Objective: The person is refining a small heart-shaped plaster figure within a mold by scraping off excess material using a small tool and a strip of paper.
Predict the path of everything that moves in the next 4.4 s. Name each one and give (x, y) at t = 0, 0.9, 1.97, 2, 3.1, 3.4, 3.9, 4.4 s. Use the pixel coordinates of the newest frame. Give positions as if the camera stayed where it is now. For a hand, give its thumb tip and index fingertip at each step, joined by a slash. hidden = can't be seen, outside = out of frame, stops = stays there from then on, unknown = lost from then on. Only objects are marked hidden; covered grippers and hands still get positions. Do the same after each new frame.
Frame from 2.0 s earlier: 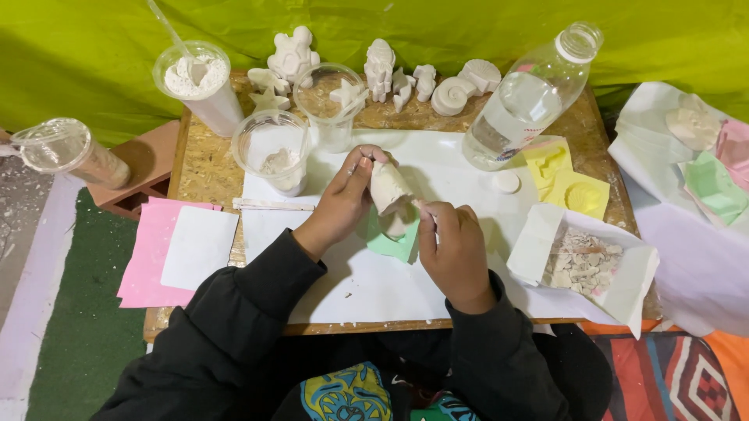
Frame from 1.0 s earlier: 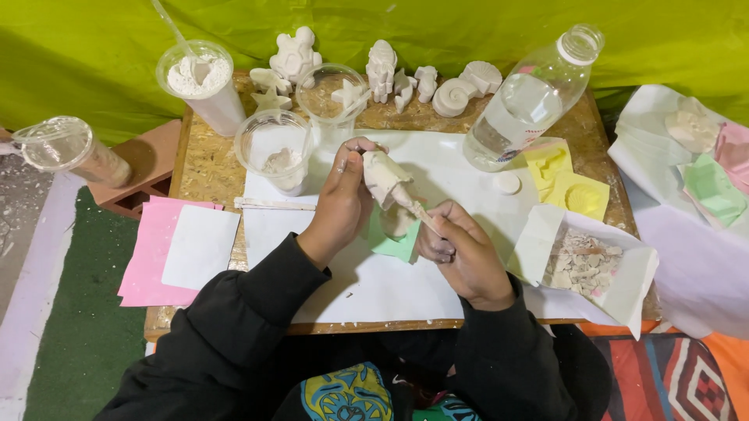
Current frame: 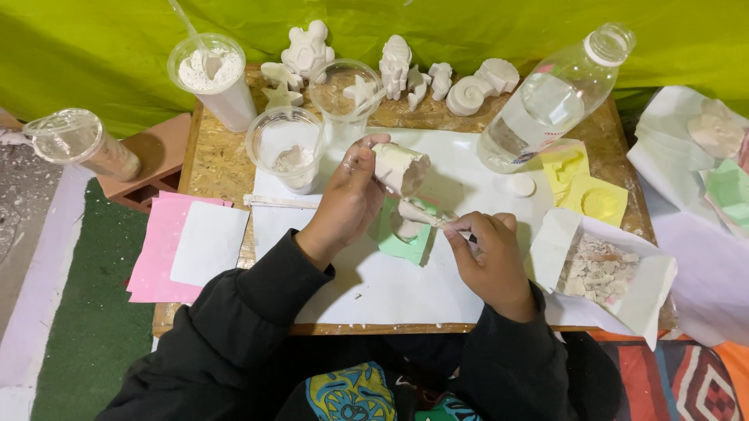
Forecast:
small plaster mixing cup: (400, 168) (397, 172) (396, 178) (397, 178) (398, 178) (417, 193) (411, 190) (402, 186)
plaster-coated stirring stick: (431, 219) (433, 218) (428, 228) (429, 228) (461, 215) (447, 203) (431, 203) (423, 213)
left hand: (363, 149)/(386, 138) (364, 149)/(388, 145) (367, 153)/(386, 145) (368, 154)/(386, 145) (369, 155)/(387, 146) (389, 169)/(410, 164) (384, 169)/(402, 163) (380, 156)/(383, 163)
right hand: (444, 231)/(451, 232) (461, 225)/(455, 225) (449, 231)/(447, 232) (448, 232)/(447, 232) (502, 226)/(495, 227) (464, 213)/(456, 212) (443, 222)/(440, 210) (429, 228)/(426, 222)

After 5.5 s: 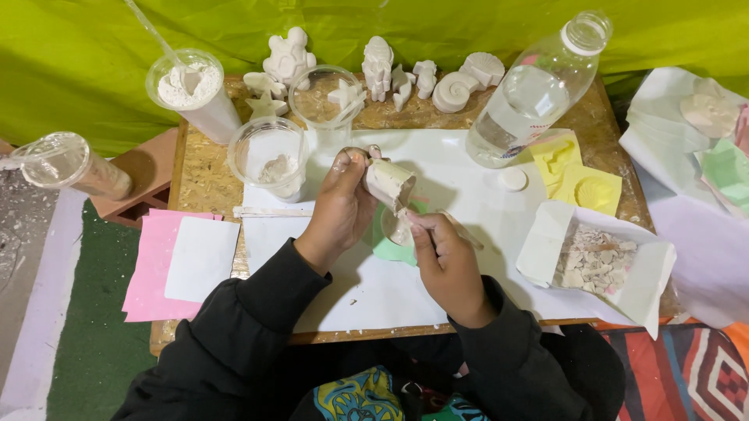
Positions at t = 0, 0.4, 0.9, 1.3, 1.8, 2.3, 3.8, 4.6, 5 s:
small plaster mixing cup: (389, 184) (394, 184) (371, 165) (364, 157) (362, 171) (330, 173) stops
plaster-coated stirring stick: (404, 216) (416, 221) (450, 195) (438, 222) (422, 216) (418, 216) (395, 209) stops
thin wooden stick: (472, 240) hidden hidden hidden hidden hidden (416, 227) stops
left hand: (357, 158)/(361, 164) (365, 157)/(370, 167) (366, 189)/(352, 147) (380, 178)/(355, 148) (375, 189)/(362, 160) (380, 202)/(385, 157) (401, 202)/(406, 192) (400, 201)/(399, 190) (401, 202)/(393, 187)
right hand: (420, 226)/(409, 219) (434, 225)/(414, 215) (484, 210)/(468, 202) (470, 219)/(461, 220) (438, 225)/(431, 212) (431, 218)/(422, 206) (429, 225)/(420, 226) (432, 223)/(423, 220) (423, 226)/(416, 230)

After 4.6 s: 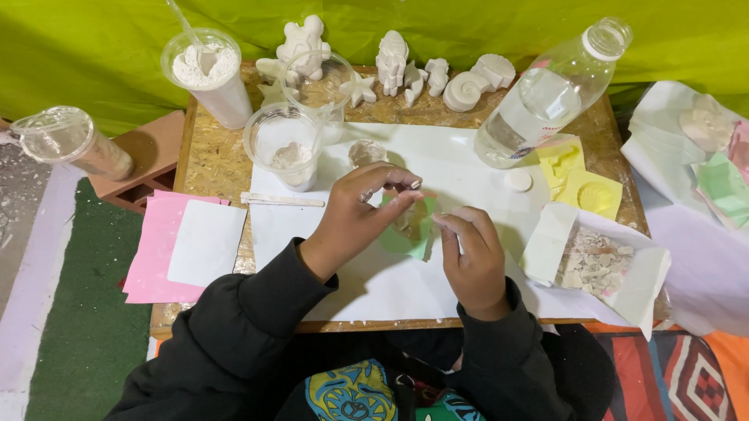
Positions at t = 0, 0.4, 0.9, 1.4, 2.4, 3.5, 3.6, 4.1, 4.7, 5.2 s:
plaster-coated stirring stick: (411, 201) (408, 199) (407, 203) (405, 204) (404, 196) (370, 155) (375, 157) stops
thin wooden stick: (428, 218) (423, 220) (423, 220) (426, 220) (426, 219) (442, 211) (449, 209) (504, 200) (519, 229) (481, 226)
left hand: (418, 194)/(418, 182) (419, 195)/(412, 180) (422, 197)/(408, 184) (418, 195)/(398, 189) (408, 174)/(401, 165) (367, 152)/(369, 141) (377, 158)/(379, 144) (403, 180)/(404, 148) (380, 211)/(379, 190) (377, 214)/(374, 212)
right hand: (445, 218)/(437, 215) (434, 222)/(427, 225) (439, 219)/(431, 221) (442, 217)/(433, 220) (444, 216)/(435, 220) (463, 219)/(457, 221) (467, 218)/(462, 219) (519, 217)/(523, 212) (521, 241)/(532, 246) (446, 270)/(455, 240)

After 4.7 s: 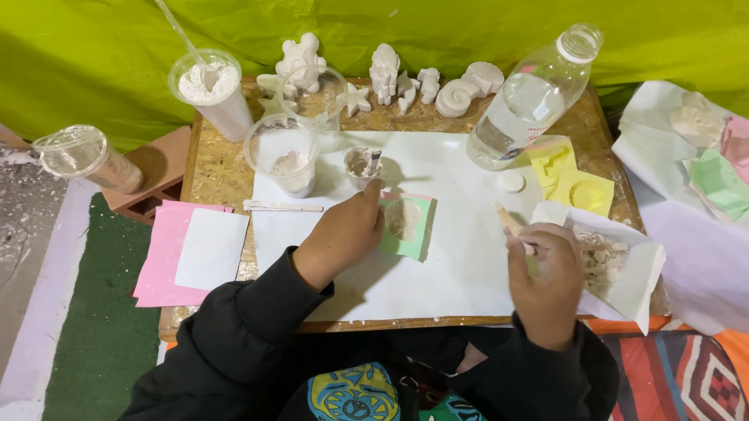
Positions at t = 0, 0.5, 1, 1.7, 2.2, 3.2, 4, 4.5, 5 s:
thin wooden stick: (510, 222) (474, 222) (474, 222) (474, 222) (474, 222) hidden hidden hidden hidden
green heart mold: (405, 225) (413, 236) (408, 242) (416, 235) (411, 240) (410, 248) stops
left hand: (377, 211)/(376, 191) (374, 214)/(372, 213) (375, 231)/(370, 235) (386, 225)/(375, 237) (377, 236)/(370, 247) (383, 223)/(380, 239) (382, 237)/(375, 252) stops
right hand: (514, 235)/(524, 239) (443, 267)/(451, 237) (438, 251)/(439, 239) (448, 240)/(452, 232) (442, 246)/(443, 243) (443, 252)/(463, 205) (452, 240)/(459, 215) (455, 238)/(461, 212) (457, 235)/(462, 217)

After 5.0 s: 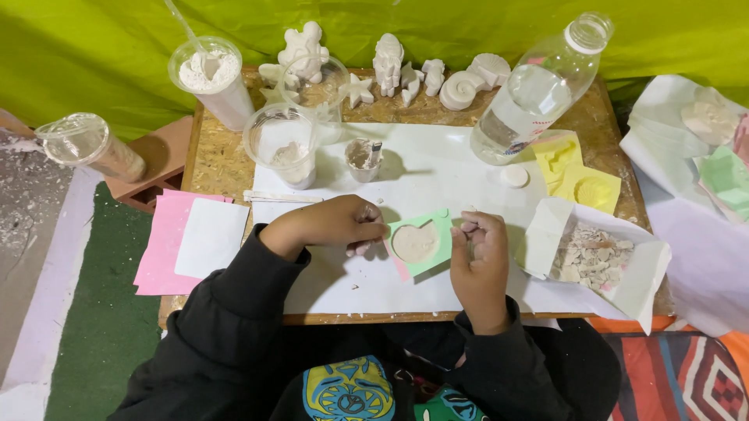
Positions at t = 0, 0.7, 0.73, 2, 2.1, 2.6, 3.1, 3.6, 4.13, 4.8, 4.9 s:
left hand: (386, 230)/(377, 247) (384, 236)/(374, 252) (385, 236)/(375, 252) (378, 231)/(371, 247) (378, 228)/(373, 245) (378, 233)/(372, 249) (377, 234)/(371, 249) (375, 233)/(370, 248) (375, 234)/(369, 248) (241, 217)/(218, 202) (234, 239)/(178, 214)
right hand: (459, 230)/(465, 212) (455, 235)/(469, 214) (456, 235)/(471, 215) (448, 232)/(448, 226) (455, 228)/(457, 223) (456, 230)/(452, 222) (461, 227)/(460, 208) (456, 223)/(453, 209) (458, 227)/(451, 214) (445, 226)/(446, 216) (443, 229)/(444, 217)

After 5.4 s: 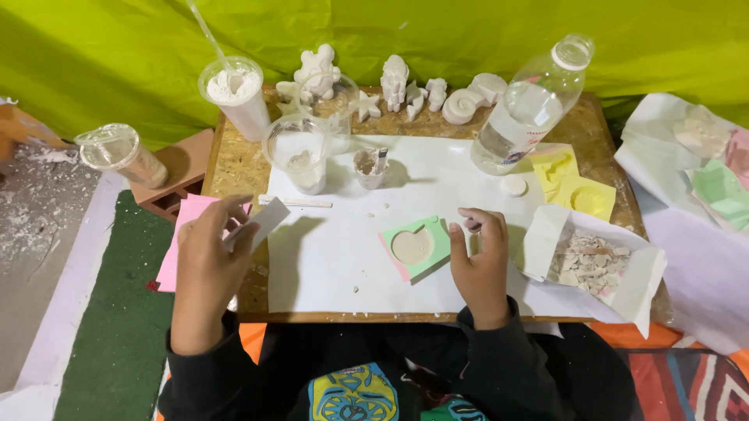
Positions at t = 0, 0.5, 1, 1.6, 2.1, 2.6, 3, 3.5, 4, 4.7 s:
small white paper sheet: (260, 222) (413, 244) (431, 269) (426, 274) (445, 258) (410, 288) (409, 299) (454, 242) (399, 301) (406, 296)
left hand: (257, 231)/(250, 198) (411, 247)/(417, 231) (338, 207)/(336, 202) (339, 214)/(336, 219) stops
right hand: (456, 225)/(461, 212) (414, 257)/(414, 249) (438, 279)/(441, 273) (440, 302)/(442, 289) (468, 281)/(479, 274) (435, 308)/(447, 302) (436, 305)/(450, 302) (451, 265)/(467, 261) (429, 307)/(436, 295) (429, 301)/(440, 296)

